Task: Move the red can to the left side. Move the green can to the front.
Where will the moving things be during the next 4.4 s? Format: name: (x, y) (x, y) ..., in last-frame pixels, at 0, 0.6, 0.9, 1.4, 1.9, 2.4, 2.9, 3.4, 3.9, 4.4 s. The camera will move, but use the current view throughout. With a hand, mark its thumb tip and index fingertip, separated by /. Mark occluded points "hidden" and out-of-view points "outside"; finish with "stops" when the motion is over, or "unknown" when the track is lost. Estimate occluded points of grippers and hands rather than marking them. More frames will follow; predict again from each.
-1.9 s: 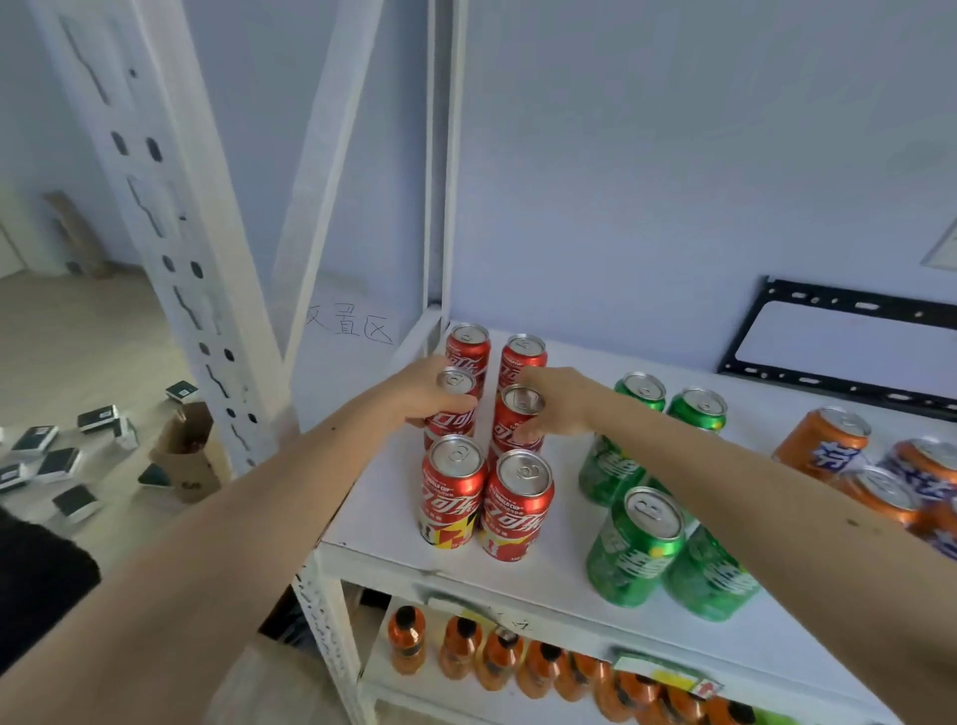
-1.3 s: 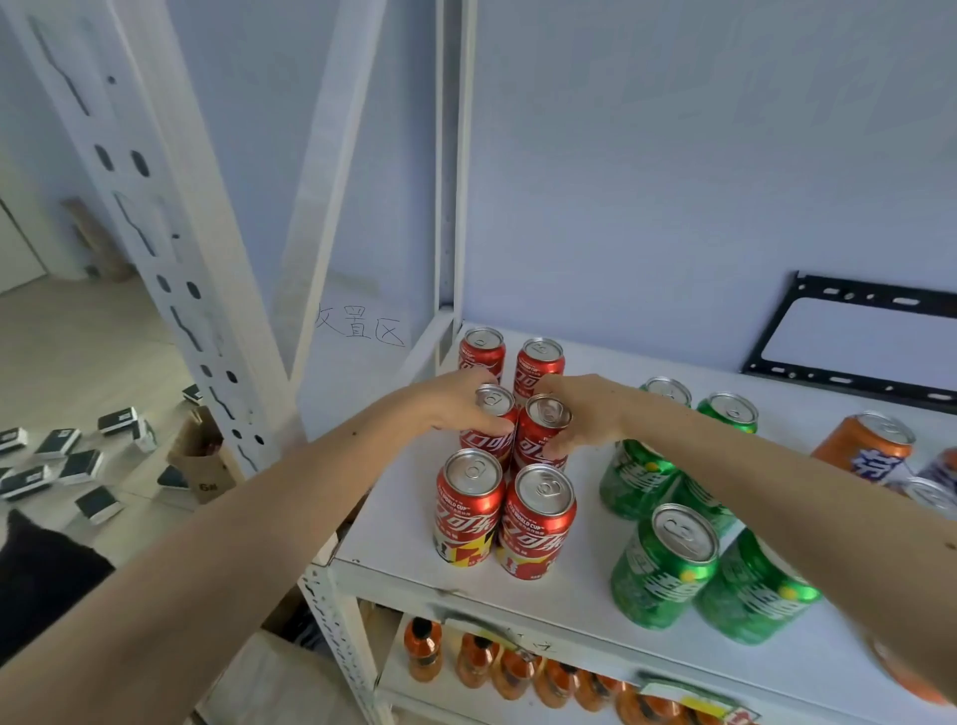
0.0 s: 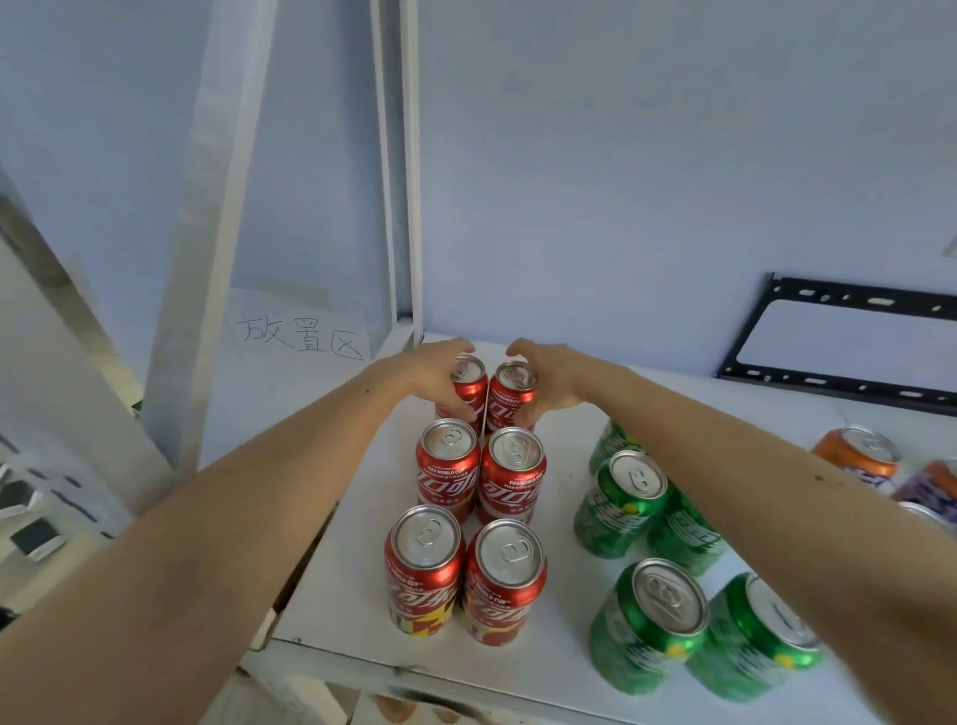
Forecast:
green Sprite can: (648, 626) (648, 626) (646, 622) (653, 638) (666, 632) stops
green Sprite can: (755, 638) (755, 638) (732, 623) (723, 643) (740, 655) stops
green Sprite can: (621, 504) (621, 504) (621, 504) (621, 504) (621, 504) (641, 506) (659, 508) stops
green Sprite can: (688, 531) (688, 531) (688, 531) (688, 531) (688, 531) (711, 520) (727, 520) stops
left hand: (476, 417)/(472, 349) (658, 617)/(693, 501) (655, 681)/(690, 577) (667, 689)/(671, 571) (714, 575)/(687, 463) (637, 546)/(655, 472) (669, 539)/(671, 452) (630, 457)/(655, 400) (641, 456)/(646, 406) (871, 490)/(870, 420)
right hand: (515, 422)/(511, 349) (744, 636)/(726, 536) (750, 686)/(741, 575) (778, 714)/(718, 590) (809, 577)/(769, 497) (717, 548)/(701, 464) (761, 561)/(708, 466) (711, 468)/(698, 409) (717, 465)/(682, 413) (948, 522)/(918, 472)

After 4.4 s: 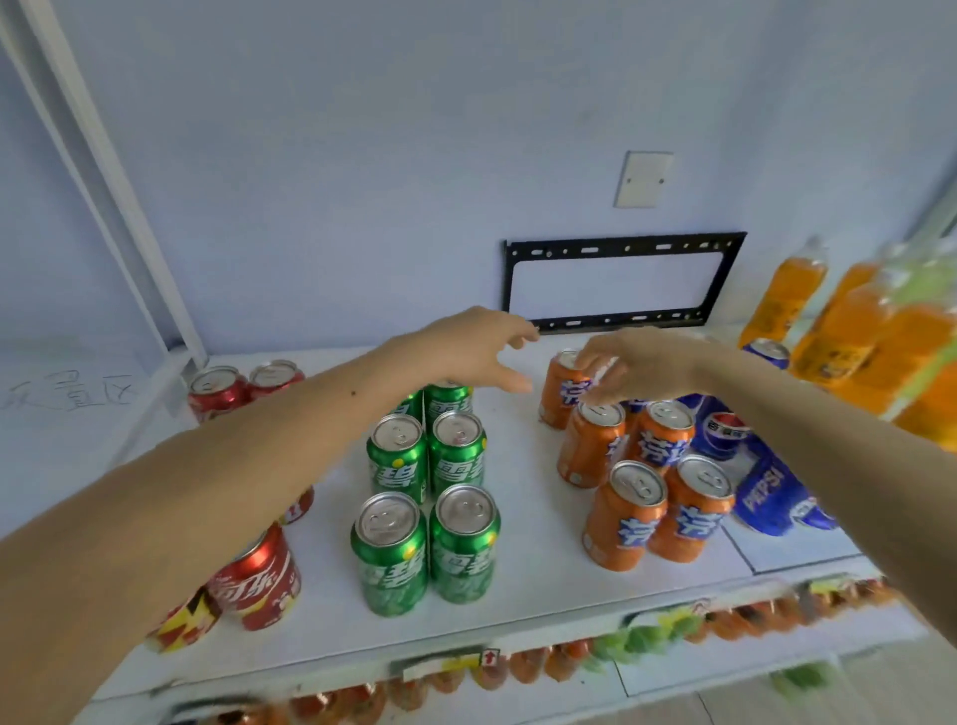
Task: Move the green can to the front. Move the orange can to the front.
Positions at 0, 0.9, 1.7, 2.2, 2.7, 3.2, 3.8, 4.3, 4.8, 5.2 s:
orange Fanta can: (691, 508) (712, 524) (697, 511) stops
orange Fanta can: (592, 442) (592, 442) (610, 433) (617, 435) stops
orange Fanta can: (567, 389) (567, 389) (567, 389) (567, 389) (567, 389) (567, 389) (581, 380) stops
orange Fanta can: (641, 376) (641, 376) (641, 376) (641, 376) (641, 376) (641, 376) (623, 377) stops
left hand: (530, 389)/(535, 338) (665, 558)/(651, 479) (633, 447)/(609, 411) (626, 456)/(621, 409) (617, 458)/(623, 413) (605, 368)/(573, 325) (587, 398)/(588, 356) (589, 402)/(590, 348) (793, 456)/(790, 380) (840, 525)/(791, 439)
right hand: (581, 398)/(572, 368) (704, 540)/(686, 478) (654, 449)/(652, 405) (664, 441)/(628, 394) (658, 442)/(626, 394) (654, 360)/(645, 325) (637, 388)/(606, 355) (634, 390)/(606, 345) (853, 455)/(816, 407) (857, 514)/(814, 443)

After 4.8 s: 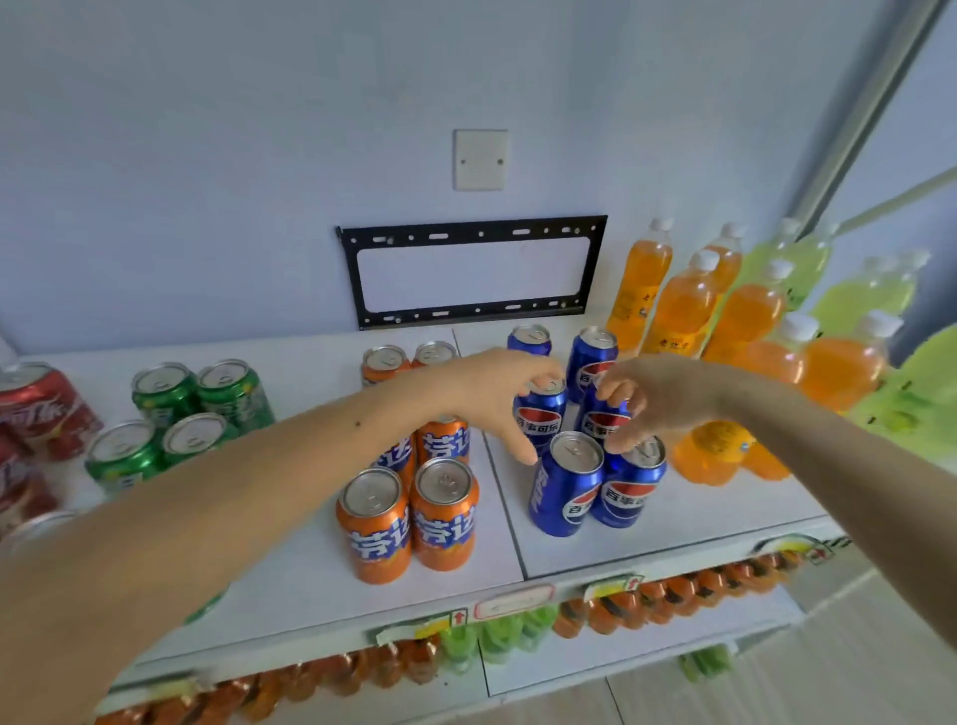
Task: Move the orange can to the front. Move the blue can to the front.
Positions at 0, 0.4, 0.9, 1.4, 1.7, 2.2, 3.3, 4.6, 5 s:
blue Pepsi can: (529, 342) (529, 342) (529, 342) (529, 342) (529, 342) (529, 342) (534, 356) (522, 361) (518, 357)
blue Pepsi can: (592, 360) (592, 360) (592, 360) (592, 360) (592, 360) (592, 360) (594, 357) (558, 356) (556, 355)
left hand: (536, 454)/(560, 371) (605, 523)/(577, 432) (592, 532)/(576, 439) (594, 497)/(573, 404) (563, 418)/(552, 345) (552, 436)/(557, 377) (542, 378)/(543, 329) (528, 376)/(526, 340) (522, 369)/(518, 326)
right hand: (604, 450)/(595, 399) (629, 510)/(607, 435) (645, 512)/(602, 446) (662, 484)/(616, 405) (618, 412)/(605, 353) (604, 428)/(576, 375) (585, 370)/(585, 335) (567, 360)/(546, 327) (563, 358)/(545, 325)

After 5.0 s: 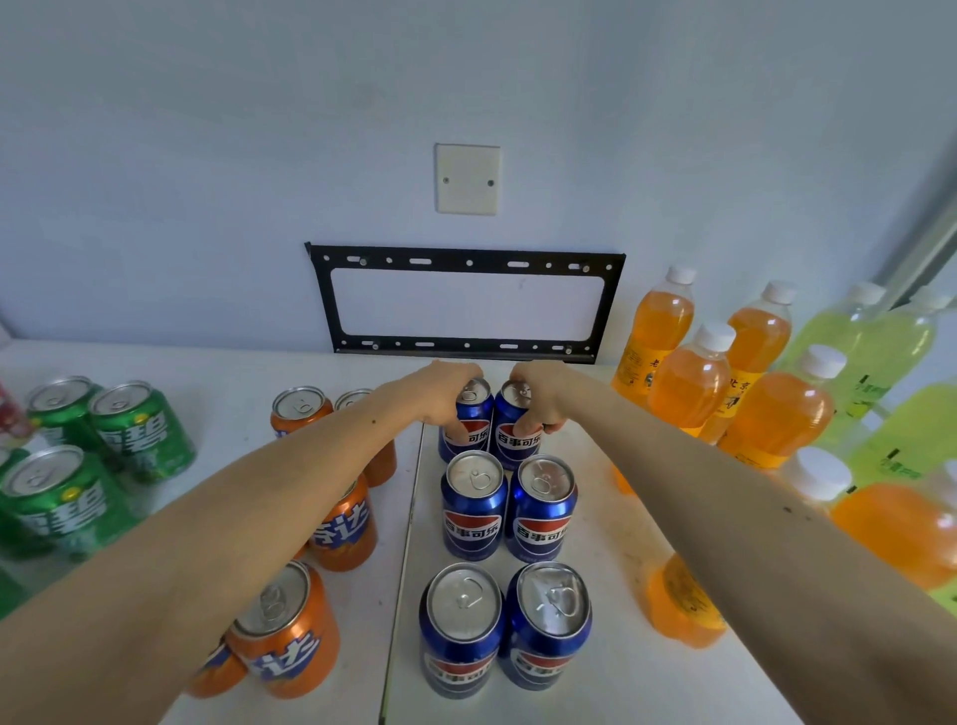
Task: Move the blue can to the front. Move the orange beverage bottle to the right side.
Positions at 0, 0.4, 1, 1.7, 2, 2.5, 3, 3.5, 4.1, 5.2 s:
orange soda bottle: (725, 553) (725, 553) (725, 553) (747, 560) (724, 543) (741, 569) (778, 573) stops
orange soda bottle: (902, 526) (902, 526) (902, 526) (893, 591) (846, 559) (832, 569) (876, 574) stops
orange soda bottle: (683, 392) (683, 392) (683, 392) (683, 392) (683, 392) (683, 392) (683, 392) (683, 392) (698, 418) (751, 409)
orange soda bottle: (781, 411) (781, 411) (781, 411) (781, 411) (781, 411) (781, 411) (781, 411) (781, 411) (775, 434) (768, 436)
left hand: (468, 434)/(481, 378) (471, 441)/(485, 364) (640, 448)/(675, 352) (792, 653)/(716, 500) (764, 650)/(689, 532) (758, 674)/(702, 550) (701, 644)/(682, 510) (716, 436)/(674, 344) (727, 430)/(717, 371) (661, 348)/(649, 285)
right hand: (518, 429)/(512, 382) (515, 431)/(515, 380) (707, 434)/(711, 366) (860, 608)/(871, 476) (815, 658)/(805, 556) (789, 660)/(793, 558) (908, 654)/(870, 529) (794, 409)/(811, 354) (764, 401)/(764, 390) (823, 298)/(807, 265)

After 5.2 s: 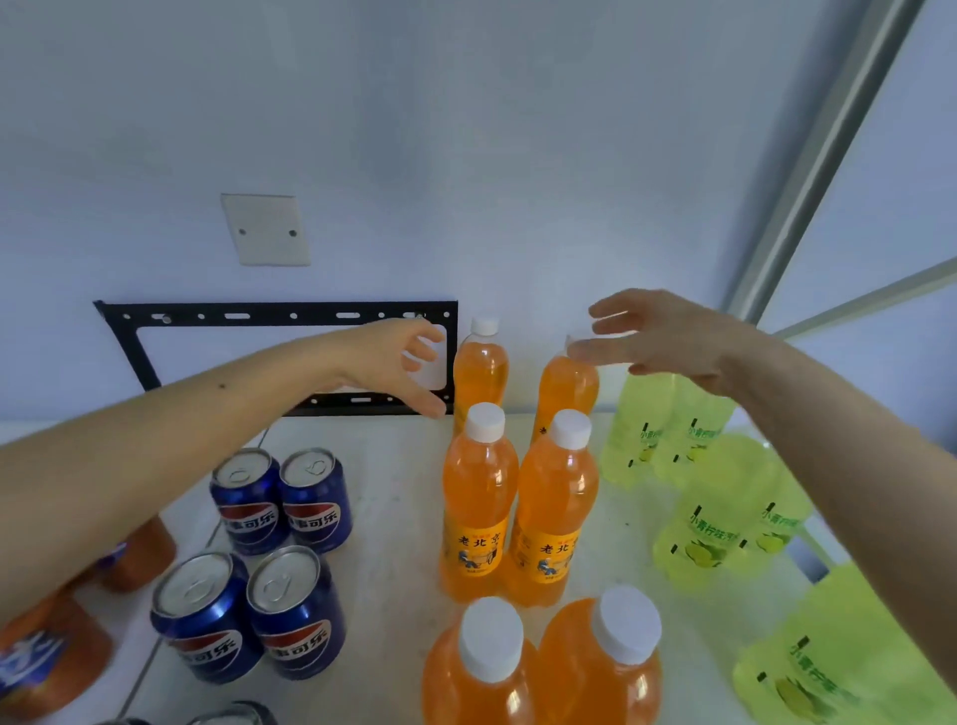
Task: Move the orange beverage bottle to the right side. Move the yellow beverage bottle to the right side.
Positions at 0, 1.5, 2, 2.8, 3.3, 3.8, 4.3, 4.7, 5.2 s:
orange soda bottle: (567, 389) (532, 394) stops
yellow-green soda bottle: (830, 650) (830, 650) (830, 650) (843, 630) (833, 650) (828, 648) (825, 657) stops
yellow-green soda bottle: outside outside outside (950, 662) (907, 649) stops
yellow-green soda bottle: (715, 508) (715, 508) (715, 508) (715, 508) (715, 508) (715, 508) (715, 508) (729, 492) (750, 493)
yellow-green soda bottle: (773, 516) (773, 516) (773, 516) (773, 516) (773, 516) (773, 516) (773, 516) (814, 482) (833, 486)
left hand: (441, 408)/(448, 336) (480, 395)/(488, 345) (643, 370)/(662, 304) outside/(852, 516) outside/(842, 548) outside/(840, 548) (788, 540)/(693, 430) (788, 538)/(719, 447) (793, 527)/(738, 451)
right hand: (568, 353)/(585, 313) (532, 380)/(539, 341) (777, 426)/(737, 348) outside outside outside (884, 485)/(865, 369) (827, 483)/(782, 424) (838, 490)/(784, 436)

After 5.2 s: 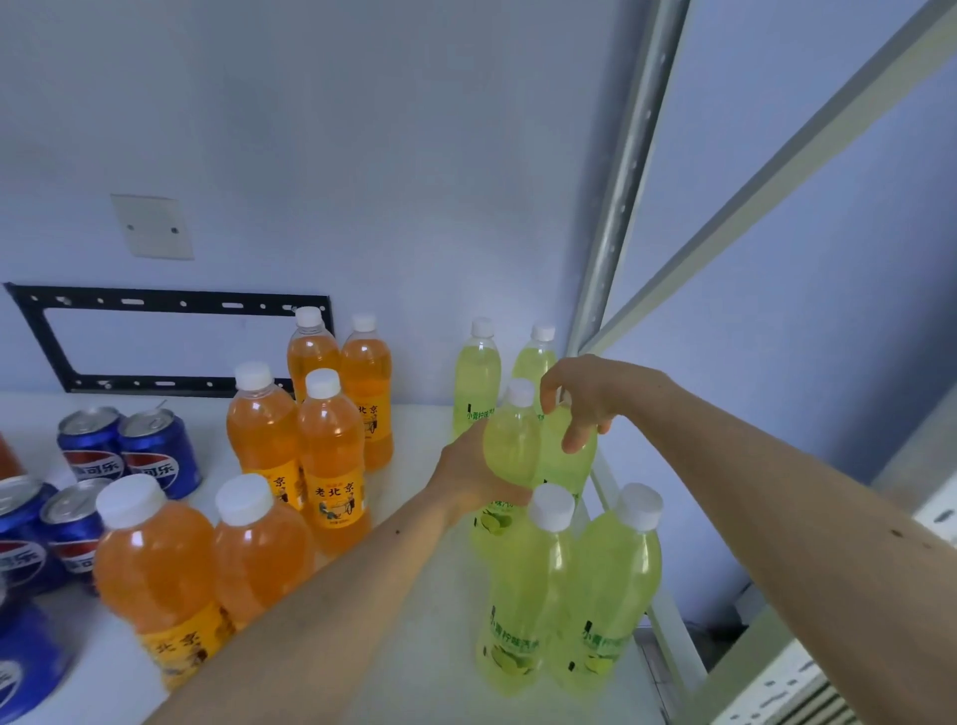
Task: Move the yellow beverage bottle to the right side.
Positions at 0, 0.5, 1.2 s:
left hand: (538, 485)/(519, 425) (511, 335)/(475, 327) (509, 381)/(482, 360)
right hand: (569, 451)/(547, 410) (571, 348)/(572, 304) (533, 376)/(525, 345)

